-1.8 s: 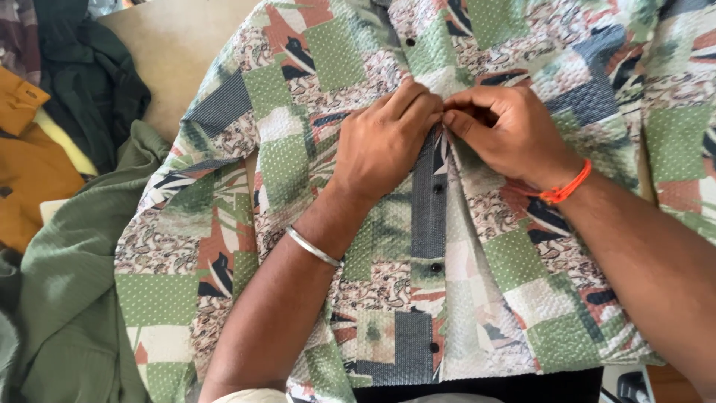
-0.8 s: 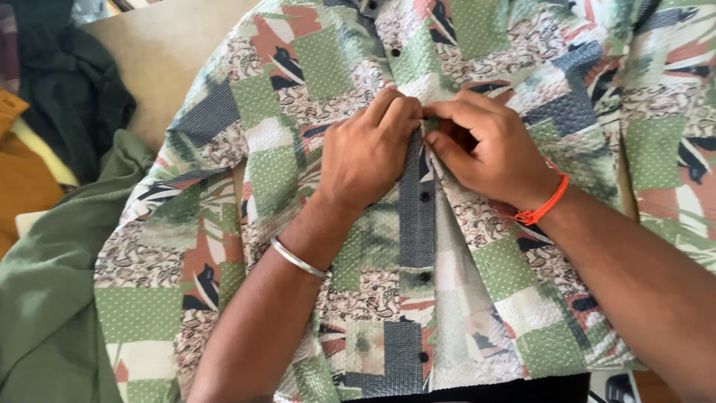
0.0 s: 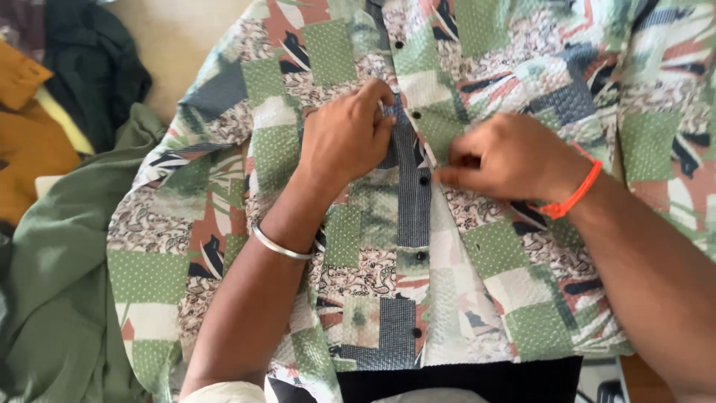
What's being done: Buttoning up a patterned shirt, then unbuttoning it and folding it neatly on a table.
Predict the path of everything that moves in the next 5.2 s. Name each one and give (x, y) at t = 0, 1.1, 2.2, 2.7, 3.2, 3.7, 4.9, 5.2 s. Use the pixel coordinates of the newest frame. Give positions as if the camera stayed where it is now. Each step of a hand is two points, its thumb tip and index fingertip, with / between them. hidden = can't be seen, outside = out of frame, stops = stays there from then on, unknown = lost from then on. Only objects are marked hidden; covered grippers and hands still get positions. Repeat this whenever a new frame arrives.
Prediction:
green patchwork patterned shirt: (412, 195) (421, 191) (423, 191) (429, 193) (427, 193) (428, 195) stops
left hand: (394, 118)/(390, 110) (422, 178)/(422, 170) (423, 179)/(424, 169) (428, 174)/(426, 166) (431, 174)/(429, 166) (434, 179)/(432, 169) stops
right hand: (438, 183)/(470, 170) (454, 166)/(457, 158) (447, 176)/(457, 171) (442, 171)/(453, 168) (448, 178)/(445, 169) (448, 171)/(444, 171) (442, 177)/(442, 174) (445, 172)/(444, 182)

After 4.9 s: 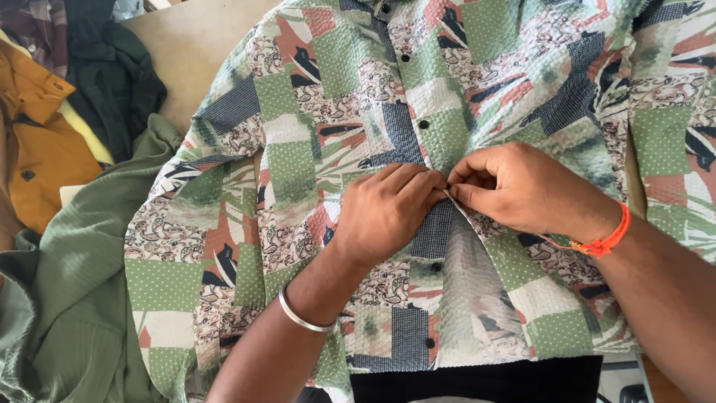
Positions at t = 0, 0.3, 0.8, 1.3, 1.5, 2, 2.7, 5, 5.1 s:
green patchwork patterned shirt: (436, 214) (438, 214) (443, 216) (439, 215) (438, 213) (428, 202) (420, 144) (419, 129) (419, 131)
left hand: (446, 192)/(435, 183) (444, 194)/(437, 185) (448, 200)/(444, 188) (444, 199)/(437, 187) (443, 200)/(439, 187) (386, 147)/(345, 96) (381, 95)/(349, 50) (416, 185)/(418, 166) (414, 181)/(419, 167)
right hand: (450, 192)/(451, 188) (453, 187)/(452, 196) (457, 189)/(460, 191) (457, 191)/(460, 195) (458, 191)/(459, 196) (507, 104)/(528, 36) (489, 65)/(503, 16) unknown

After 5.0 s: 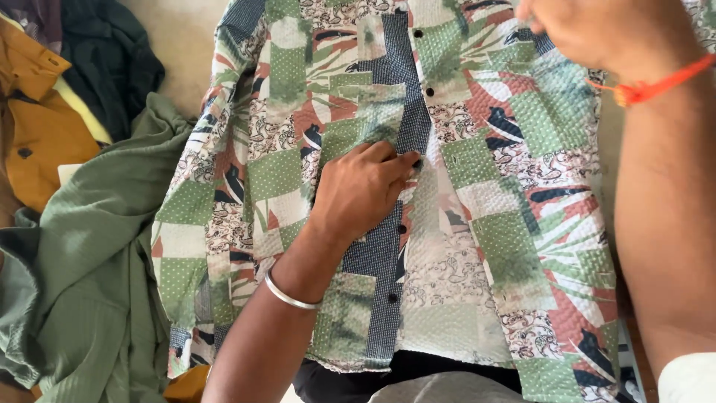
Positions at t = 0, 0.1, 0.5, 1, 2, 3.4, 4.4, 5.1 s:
left hand: (413, 177)/(415, 157) (410, 172)/(416, 157) (411, 176)/(410, 162) (421, 175)/(417, 168) (420, 175)/(416, 164) (427, 175)/(421, 169) (434, 177)/(430, 171) (433, 176)/(427, 167)

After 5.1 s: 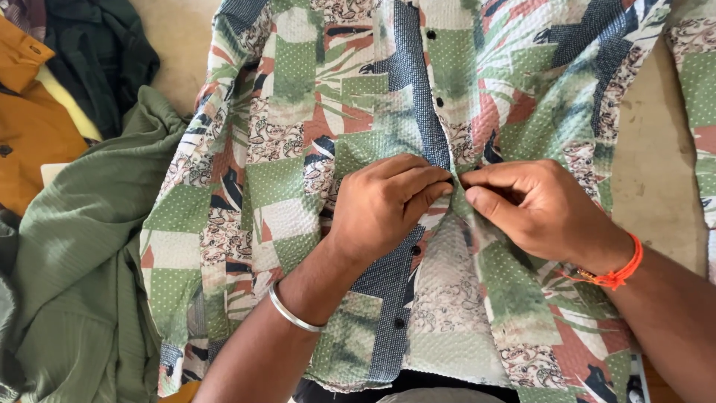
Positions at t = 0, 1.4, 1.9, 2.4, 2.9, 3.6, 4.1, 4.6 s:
left hand: (450, 185)/(442, 174) (436, 182)/(433, 180) (434, 187)/(437, 135) (442, 191)/(449, 159) (423, 239)/(432, 225) (402, 263)/(403, 253) (398, 254)/(400, 248) (397, 252)/(399, 248)
right hand: (473, 199)/(464, 183) (454, 202)/(456, 189) (452, 198)/(460, 186) (461, 194)/(461, 187) (468, 247)/(509, 248) (461, 281)/(500, 265) (480, 269)/(502, 270) (477, 274)/(489, 274)

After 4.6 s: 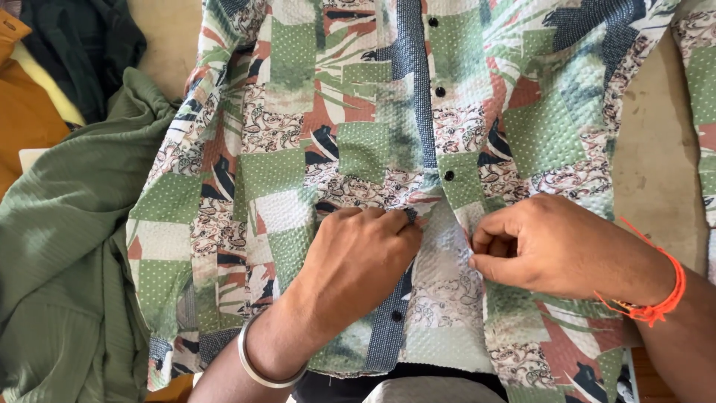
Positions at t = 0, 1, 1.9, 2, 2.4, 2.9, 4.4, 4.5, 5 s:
left hand: (398, 244)/(400, 240) (430, 261)/(433, 257) (430, 260)/(425, 256) (429, 257)/(428, 254) (427, 256)/(432, 260) (432, 259)/(427, 256) (443, 273)/(440, 257) (444, 275)/(438, 261) (442, 275)/(433, 260)
right hand: (479, 267)/(491, 267) (457, 282)/(499, 269) (445, 264)/(482, 252) (457, 256)/(478, 246) (452, 264)/(484, 248) (464, 255)/(484, 250) (470, 259)/(466, 277) (467, 263)/(462, 276) (450, 264)/(453, 264)

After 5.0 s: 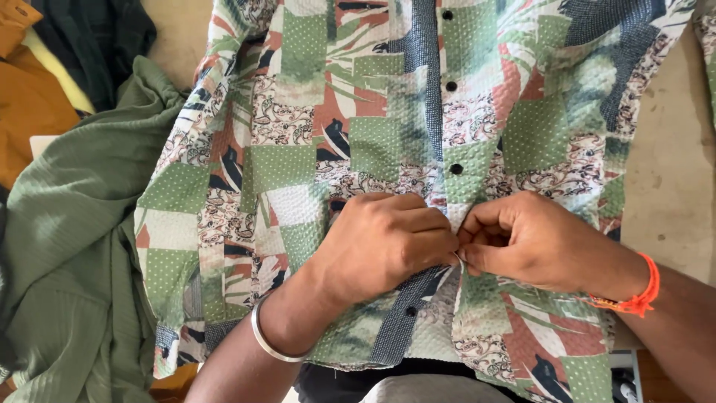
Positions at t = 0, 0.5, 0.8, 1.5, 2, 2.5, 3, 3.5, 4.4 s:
green patchwork patterned shirt: (437, 116) (440, 112) (439, 112) (444, 109) (460, 113) (464, 116) (454, 113) stops
left hand: (452, 267)/(444, 252) (450, 248)/(444, 238) (441, 261)/(447, 250) (424, 246)/(425, 256) (438, 385)/(428, 337) (452, 397)/(459, 359) (450, 345)/(466, 315) (467, 339)/(464, 320) (476, 348)/(480, 331)
right hand: (459, 257)/(462, 258) (469, 242)/(466, 252) (463, 246)/(468, 257) (482, 231)/(475, 228) (478, 380)/(501, 354) (536, 380)/(517, 348) (480, 338)/(488, 319) (494, 334)/(499, 323) (494, 327)/(494, 324)

